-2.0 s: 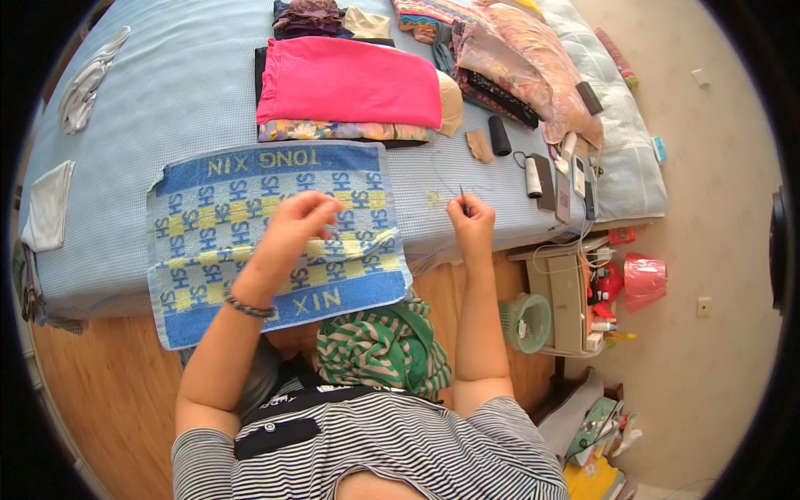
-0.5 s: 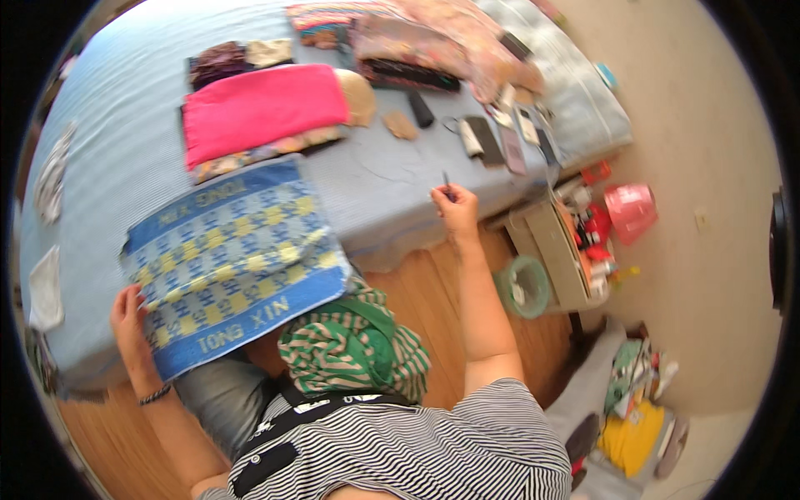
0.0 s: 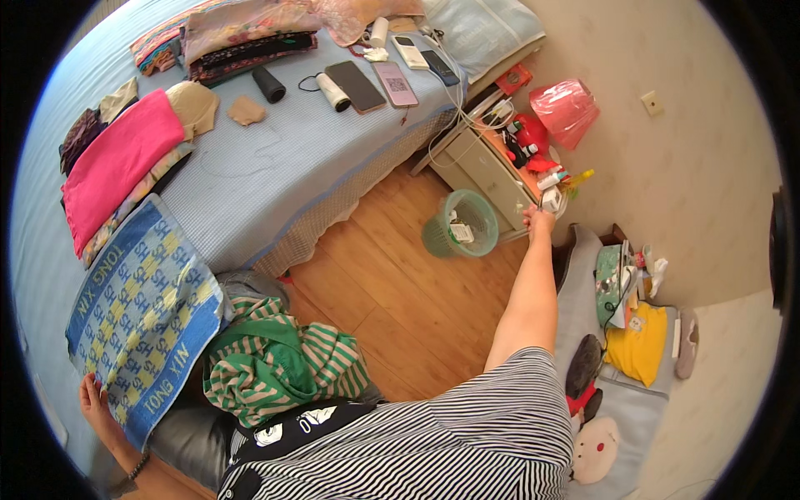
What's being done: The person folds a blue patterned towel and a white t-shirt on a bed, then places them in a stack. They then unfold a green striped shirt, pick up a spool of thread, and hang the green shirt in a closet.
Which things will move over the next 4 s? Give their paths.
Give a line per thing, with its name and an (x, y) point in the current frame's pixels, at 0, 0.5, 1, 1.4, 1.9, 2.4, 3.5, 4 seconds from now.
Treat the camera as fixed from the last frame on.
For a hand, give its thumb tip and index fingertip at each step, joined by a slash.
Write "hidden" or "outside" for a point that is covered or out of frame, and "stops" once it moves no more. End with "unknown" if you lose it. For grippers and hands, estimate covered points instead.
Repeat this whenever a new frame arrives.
small purple thread snips: (538, 209) (483, 188) (197, 187) (181, 195) (172, 196) (261, 163) hidden (160, 233)
left hand: (86, 379)/(89, 373) (85, 385)/(87, 380) (100, 410)/(102, 405) (103, 405)/(106, 400) (103, 407)/(106, 402) (101, 413)/(103, 407) (94, 401)/(95, 396) (122, 435)/(121, 431)
right hand: (528, 207)/(527, 207) (479, 177)/(470, 181) (222, 187)/(225, 178) (211, 193)/(216, 188) (200, 195)/(206, 190) (283, 160)/(284, 164) (461, 172)/(460, 171) (210, 206)/(204, 187)

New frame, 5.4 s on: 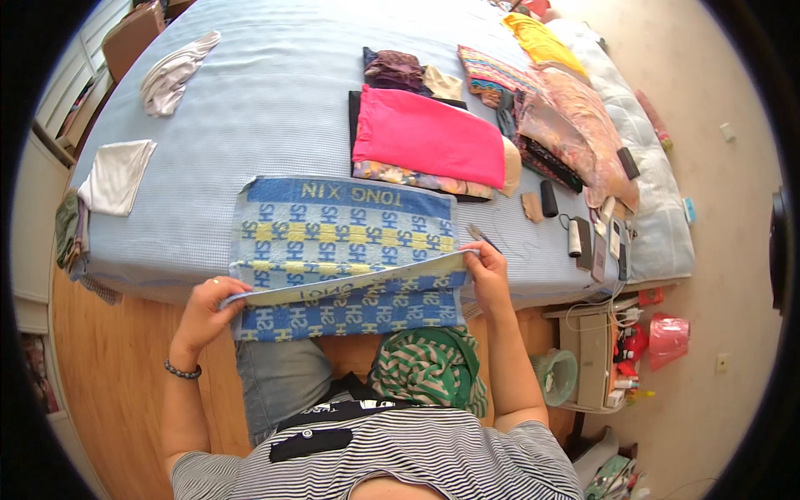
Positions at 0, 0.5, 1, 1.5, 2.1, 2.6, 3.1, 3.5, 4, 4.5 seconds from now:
blue patterned towel: (348, 260) (349, 259) (349, 262) (351, 224) (353, 227) (356, 219) (352, 241) (348, 271) (346, 292) (345, 289)
left hand: (242, 299)/(245, 291) (259, 176)/(258, 174) (250, 180)/(250, 176) (244, 127)/(248, 121) (270, 302)/(264, 260) (261, 280)/(248, 256) (235, 271)/(224, 254) (235, 331)/(241, 323) (257, 361)/(244, 346) (242, 325)/(246, 325)
right hand: (465, 252)/(462, 248) (449, 201)/(454, 201) (453, 203)/(460, 199) (469, 160)/(478, 158) (453, 296)/(443, 274) (459, 279)/(465, 263) (471, 279)/(485, 257) (472, 320)/(471, 308) (470, 340)/(467, 333) (468, 343)/(467, 334)

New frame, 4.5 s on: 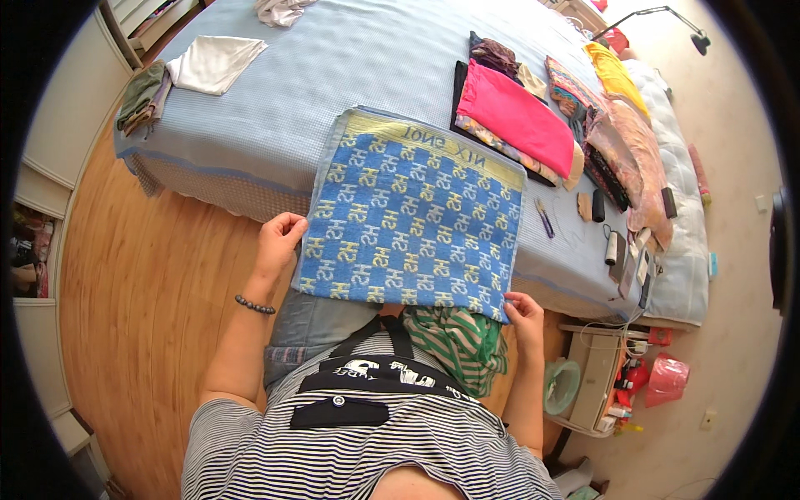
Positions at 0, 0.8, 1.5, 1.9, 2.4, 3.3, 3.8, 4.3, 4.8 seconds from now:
blue patterned towel: (415, 215) (413, 215) (422, 219) (447, 182) (428, 170) (442, 162) (460, 150) (545, 94) (530, 126)
left hand: (305, 220)/(308, 223) (296, 275)/(298, 265) (295, 296)/(306, 280) (334, 118)/(336, 120) (344, 125)/(321, 112) (381, 121)/(387, 118) (441, 111)/(457, 131) (395, 100)/(408, 102) (369, 125)/(375, 125)
right hand: (505, 304)/(505, 295) (508, 317)/(507, 309) (505, 323)/(505, 310) (550, 199)/(547, 198) (508, 177)/(525, 177) (506, 173)/(507, 159) (443, 149)/(470, 122) (577, 123)/(574, 109) (491, 107)/(509, 95)

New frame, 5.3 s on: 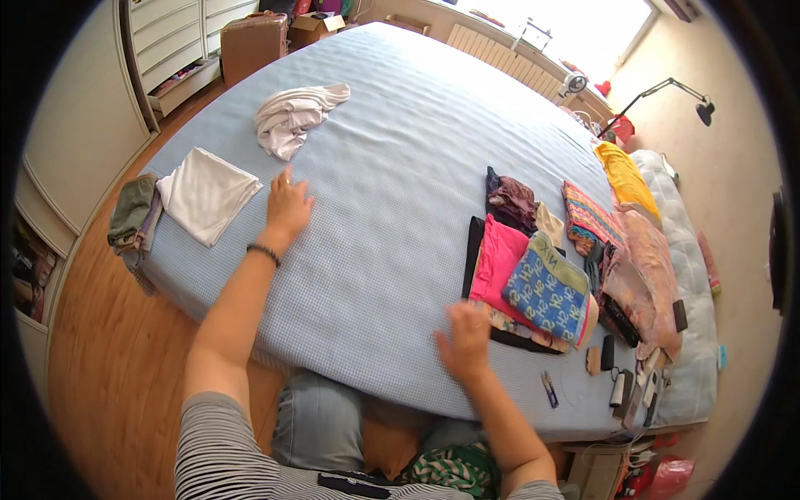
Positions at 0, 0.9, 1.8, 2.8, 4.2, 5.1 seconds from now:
white t-shirt: (295, 117) (390, 310) (333, 377) (357, 376) (355, 360) (378, 349)
left hand: (307, 195)/(303, 182) (351, 411)/(368, 401) (259, 406)/(283, 399) (192, 424)/(209, 408) (150, 430)/(170, 414) (161, 436)/(170, 412)
right hand: (443, 330)/(451, 309) (438, 409)/(434, 393) outside/(374, 492) (477, 403)/(478, 393) (540, 224)/(554, 202) (293, 446)/(285, 446)

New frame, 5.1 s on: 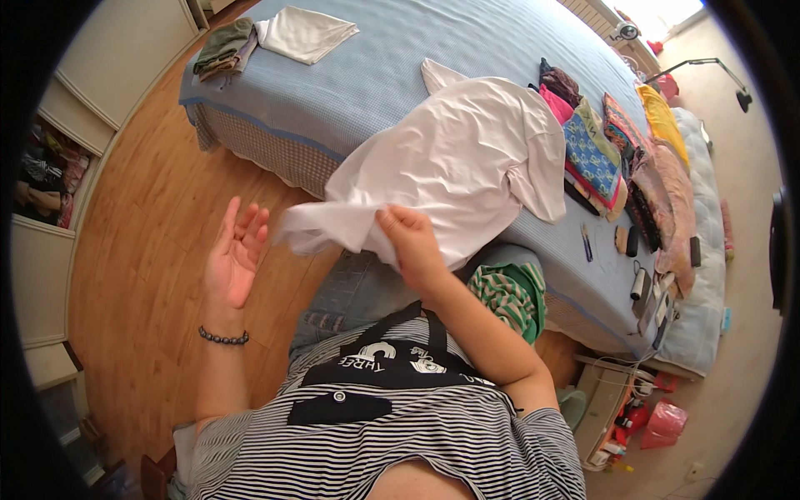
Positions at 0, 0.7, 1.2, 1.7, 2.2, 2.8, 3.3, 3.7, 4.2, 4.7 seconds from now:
white t-shirt: (444, 175) (452, 177) (456, 171) (453, 176) (446, 179) (436, 216) (435, 196) (429, 216) (425, 220) (428, 228)
left hand: (223, 223)/(239, 200) (369, 180)/(378, 192) (367, 185)/(384, 168) (353, 170)/(359, 156) (387, 195)/(402, 185) (376, 180)/(386, 168) (377, 156)/(376, 142) (322, 91)/(322, 78) (339, 105)/(341, 87) (390, 242)/(406, 188)
right hand: (375, 219)/(365, 221) (487, 204)/(473, 202) (425, 212)/(433, 191) (465, 190)/(446, 191) (399, 287)/(379, 267) (383, 407)/(354, 407) (391, 229)/(399, 211) (363, 340)/(352, 323) (373, 305)/(363, 286) (488, 150)/(504, 125)

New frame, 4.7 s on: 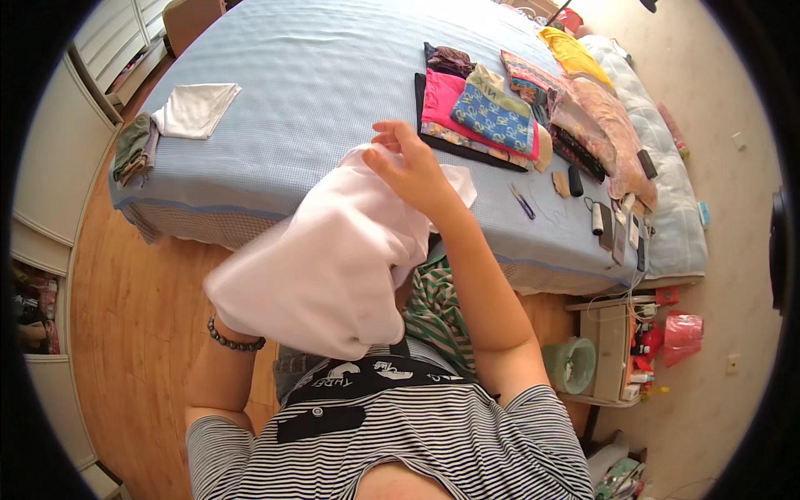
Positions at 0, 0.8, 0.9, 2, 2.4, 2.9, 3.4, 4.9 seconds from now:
white t-shirt: (335, 256) (312, 219) (307, 222) (322, 238) (335, 226) (327, 253) (330, 284) (340, 255)
left hand: (307, 281)/(301, 229) (310, 229)/(285, 170) (311, 233)/(288, 174) (376, 238)/(391, 187) (334, 228)/(325, 190) (323, 221)/(350, 202) (232, 332)/(243, 321) (345, 267)/(347, 267)
right hand: (360, 164)/(373, 133) (412, 178)/(384, 174) (413, 177)/(384, 172) (410, 171)/(360, 176) (476, 181)/(474, 169) (380, 210)/(381, 187) (481, 220)/(476, 219) (518, 204)/(524, 200)

